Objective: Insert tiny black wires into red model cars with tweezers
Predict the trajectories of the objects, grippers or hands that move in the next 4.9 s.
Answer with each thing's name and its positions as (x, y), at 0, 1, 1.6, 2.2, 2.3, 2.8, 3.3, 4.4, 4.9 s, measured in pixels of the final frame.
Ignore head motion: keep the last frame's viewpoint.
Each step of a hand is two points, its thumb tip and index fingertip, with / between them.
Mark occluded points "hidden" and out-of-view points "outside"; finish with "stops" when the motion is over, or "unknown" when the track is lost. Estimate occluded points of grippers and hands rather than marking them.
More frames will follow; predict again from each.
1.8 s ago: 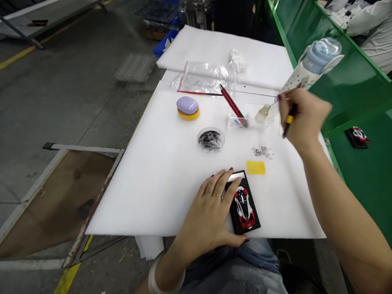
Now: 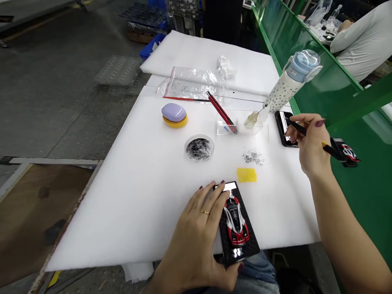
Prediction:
red and white model car on black base: (235, 222) (235, 236) (233, 238) (233, 238) (233, 235) (233, 218) (234, 219) (247, 218) (248, 219)
black tweezers with yellow band: (317, 142) (281, 139) (278, 145) (276, 145) (278, 145) (291, 185) (286, 184) (278, 215) (276, 214)
left hand: (230, 257)/(232, 193) (241, 267)/(228, 191) (227, 233)/(228, 191) (243, 263)/(229, 190) (244, 266)/(229, 190) (248, 265)/(230, 191) (248, 271)/(230, 192) (251, 269)/(229, 191) (248, 263)/(229, 191)
right hand: (311, 118)/(288, 120) (258, 143)/(269, 147) (254, 151)/(266, 154) (253, 153)/(265, 154) (255, 153)/(267, 155) (265, 181)/(275, 185) (260, 181)/(271, 184) (257, 211)/(266, 218) (257, 211)/(265, 217)

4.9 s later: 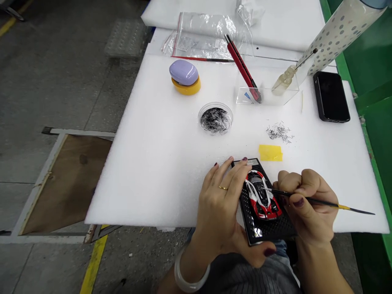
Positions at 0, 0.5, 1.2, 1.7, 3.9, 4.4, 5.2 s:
red and white model car on black base: (262, 198) (262, 199) (262, 200) (263, 200) outside stops
red and white model car on black base: hidden hidden hidden hidden outside outside (256, 206)
black tweezers with yellow band: (320, 202) (319, 201) (320, 201) (321, 200) hidden outside (293, 98)
thin glue needle with black tip: (305, 60) (305, 60) (305, 60) (305, 60) (305, 60) (305, 60) (310, 124)
left hand: (283, 254)/(251, 168) (280, 240)/(250, 168) (276, 234)/(249, 168) (278, 241)/(250, 169) unknown
right hand: (292, 195)/(300, 203) (292, 194)/(300, 202) (292, 195)/(301, 202) (304, 195)/(307, 197) outside outside (293, 73)/(294, 78)

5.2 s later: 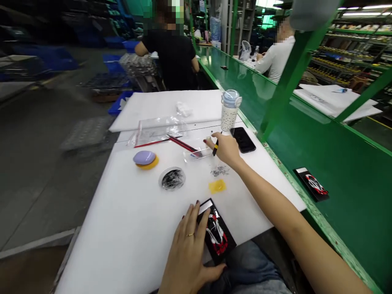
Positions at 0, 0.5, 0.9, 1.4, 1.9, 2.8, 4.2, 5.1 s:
black tweezers with yellow band: (216, 148) (252, 191) (247, 210) (231, 148) (239, 154) (221, 149) (247, 155) (248, 161)
thin glue needle with black tip: (220, 165) (229, 191) (232, 206) (215, 133) (210, 132) stops
left hand: (214, 256)/(208, 211) (226, 264)/(207, 208) (227, 262)/(208, 209) (227, 263)/(208, 209) (226, 261)/(208, 209) (226, 260)/(208, 209) (220, 253)/(208, 209) (221, 256)/(208, 209)
right hand: (207, 139)/(212, 138) (230, 172)/(239, 181) (226, 197)/(237, 208) (215, 132)/(217, 140) (229, 138)/(218, 141) (212, 159)/(217, 157) (235, 162)/(242, 162) (233, 163)/(242, 166)

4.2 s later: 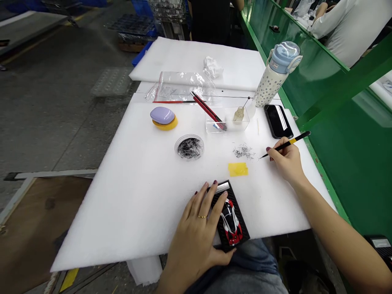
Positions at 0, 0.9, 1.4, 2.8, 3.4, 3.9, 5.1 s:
black tweezers with yellow band: (285, 145) (290, 152) (296, 156) (270, 134) (262, 132) (281, 142) (275, 187)
left hand: (228, 239)/(226, 193) (228, 242)/(225, 194) (237, 268)/(218, 189) (194, 197)/(199, 195) (198, 197)/(204, 196) (200, 197)/(205, 196) (243, 265)/(214, 195)
right hand: (267, 149)/(275, 151) (268, 150)/(277, 156) (272, 149)/(282, 158) (251, 136)/(259, 140) (244, 136)/(253, 137) (259, 143)/(265, 146) (261, 184)/(270, 187)

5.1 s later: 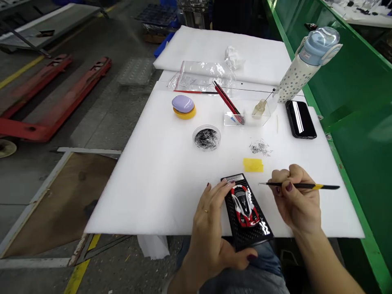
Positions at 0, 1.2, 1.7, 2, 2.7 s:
black tweezers with yellow band: (300, 186) (282, 196) stops
left hand: (258, 260)/(231, 187) (254, 261)/(225, 183) stops
right hand: (285, 182)/(292, 187) (265, 195)/(272, 201) stops

